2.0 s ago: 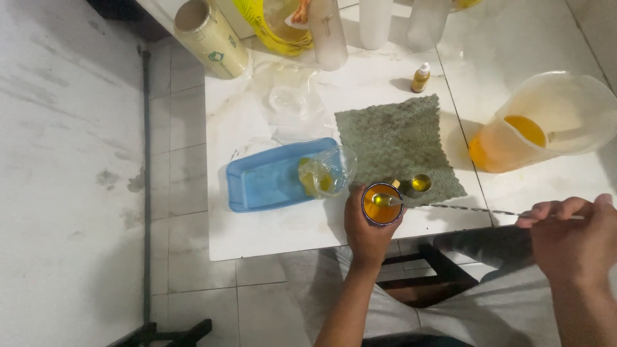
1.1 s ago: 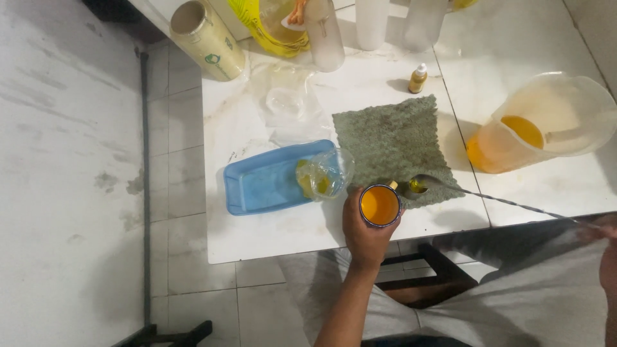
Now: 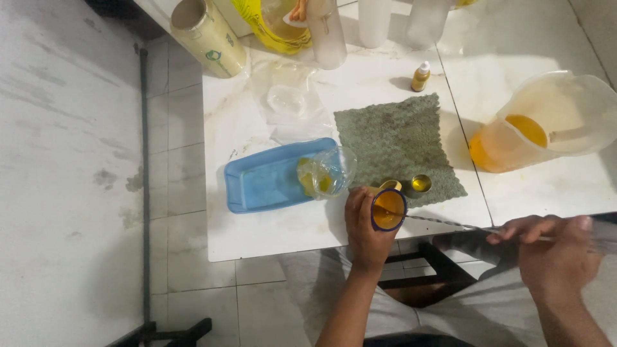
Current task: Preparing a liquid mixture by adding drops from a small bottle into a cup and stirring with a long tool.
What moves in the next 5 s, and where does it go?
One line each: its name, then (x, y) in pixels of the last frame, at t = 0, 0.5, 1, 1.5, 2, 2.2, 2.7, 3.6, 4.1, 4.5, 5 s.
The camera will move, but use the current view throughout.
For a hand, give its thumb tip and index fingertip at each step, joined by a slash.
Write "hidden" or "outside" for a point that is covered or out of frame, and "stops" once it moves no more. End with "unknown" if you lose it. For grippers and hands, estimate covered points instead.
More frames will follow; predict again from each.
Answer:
long twisted metal bar spoon: (487, 230) (494, 217) (531, 201) (530, 208) (517, 211) (501, 223) (500, 228) (520, 205) (533, 203) (535, 208) (557, 163)
left hand: (403, 212)/(371, 193) (406, 211)/(365, 188) (407, 210)/(364, 189) (407, 211)/(364, 188) (407, 212)/(366, 190) (407, 212)/(370, 191) (406, 213)/(375, 195) (406, 211)/(362, 187) (402, 209)/(353, 188) (401, 212)/(352, 200) (372, 229)/(357, 224)
right hand: (585, 215)/(529, 240) (577, 201)/(547, 222) outside/(609, 215) outside/(603, 231) outside/(601, 233) (589, 229)/(581, 239) (587, 203)/(529, 235) outside/(603, 221) outside outside/(616, 233) unknown

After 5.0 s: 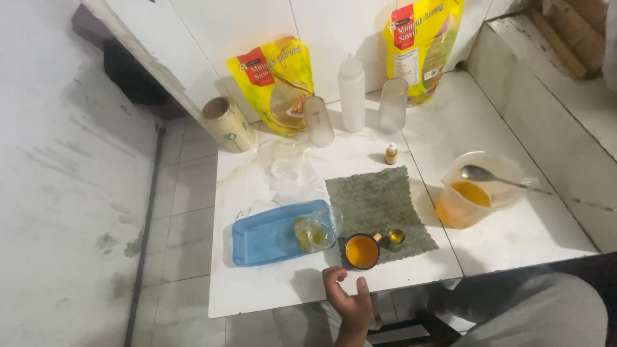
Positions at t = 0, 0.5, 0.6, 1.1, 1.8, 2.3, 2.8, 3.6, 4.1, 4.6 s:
long twisted metal bar spoon: (502, 217) (512, 186) (512, 191) (501, 196) stops
small metal measuring cup: (396, 238) (396, 238) (396, 238) (396, 238) (399, 240) (356, 218) (329, 225) (400, 228) (396, 236) (396, 236)
left hand: (359, 276)/(346, 273) (311, 234)/(306, 234) (314, 234)/(308, 234) (317, 231)/(315, 233) (314, 231)/(312, 228) (312, 229)/(311, 225) (311, 228)/(312, 225) (309, 223)/(295, 222) (378, 273)/(334, 254) (381, 264)/(345, 241)

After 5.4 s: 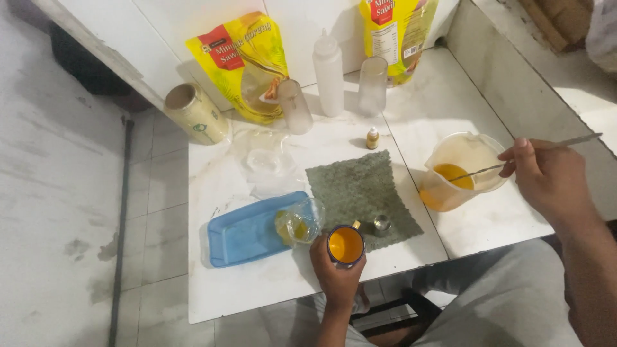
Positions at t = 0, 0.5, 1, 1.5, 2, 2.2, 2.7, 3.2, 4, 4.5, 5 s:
long twisted metal bar spoon: (516, 160) (484, 209) (458, 250) (439, 260) (437, 254) (440, 253) (446, 257) (434, 249) (464, 239) (482, 241) (466, 250)

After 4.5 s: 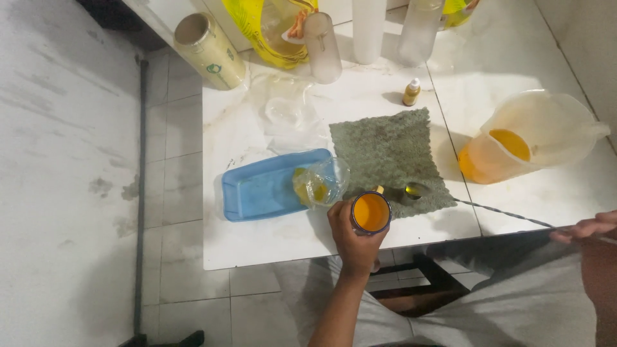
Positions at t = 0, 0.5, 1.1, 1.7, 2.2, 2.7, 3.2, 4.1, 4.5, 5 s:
long twisted metal bar spoon: (521, 218) (503, 227) (477, 240) (477, 229) (510, 216) (518, 217) (488, 246) (475, 231) (486, 219) (517, 215)

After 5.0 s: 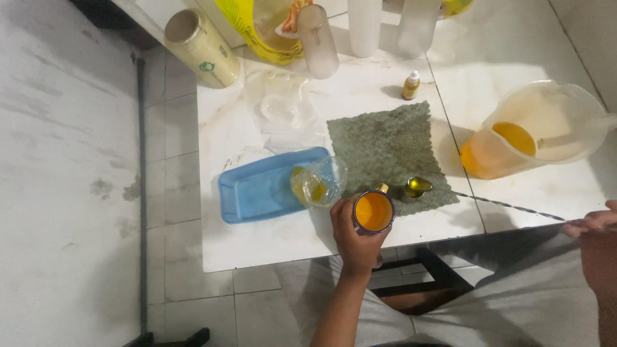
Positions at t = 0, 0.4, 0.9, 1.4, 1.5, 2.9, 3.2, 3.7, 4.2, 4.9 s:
long twisted metal bar spoon: (521, 208) (514, 226) (487, 244) (472, 230) (473, 227) (510, 226) (489, 243) (481, 240) (472, 228) (483, 218)
right hand: outside/(603, 202) (594, 255)/(571, 252) (582, 255)/(508, 237) (541, 208)/(493, 214) (548, 208)/(499, 212) (569, 272)/(567, 261) (583, 254)/(574, 258) (571, 228)/(501, 225) (550, 209)/(499, 212) (578, 203)/(530, 204)

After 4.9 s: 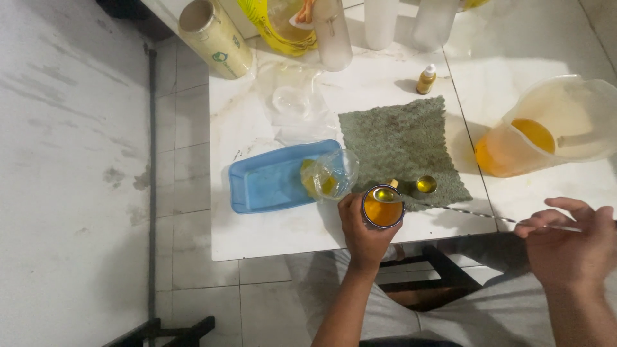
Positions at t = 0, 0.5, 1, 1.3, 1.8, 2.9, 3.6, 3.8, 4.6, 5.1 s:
long twisted metal bar spoon: (496, 218) (535, 215) (519, 233) (494, 247) (484, 235) (506, 216) (527, 225) (517, 232) (485, 235) (484, 226)
right hand: (598, 205)/(548, 205) outside/(601, 237) (616, 295)/(593, 277) (538, 271)/(543, 243) (569, 212)/(511, 215) (600, 214)/(577, 198) (601, 257)/(581, 263) (584, 279)/(575, 272) (568, 215)/(509, 216) (579, 211)/(524, 208)

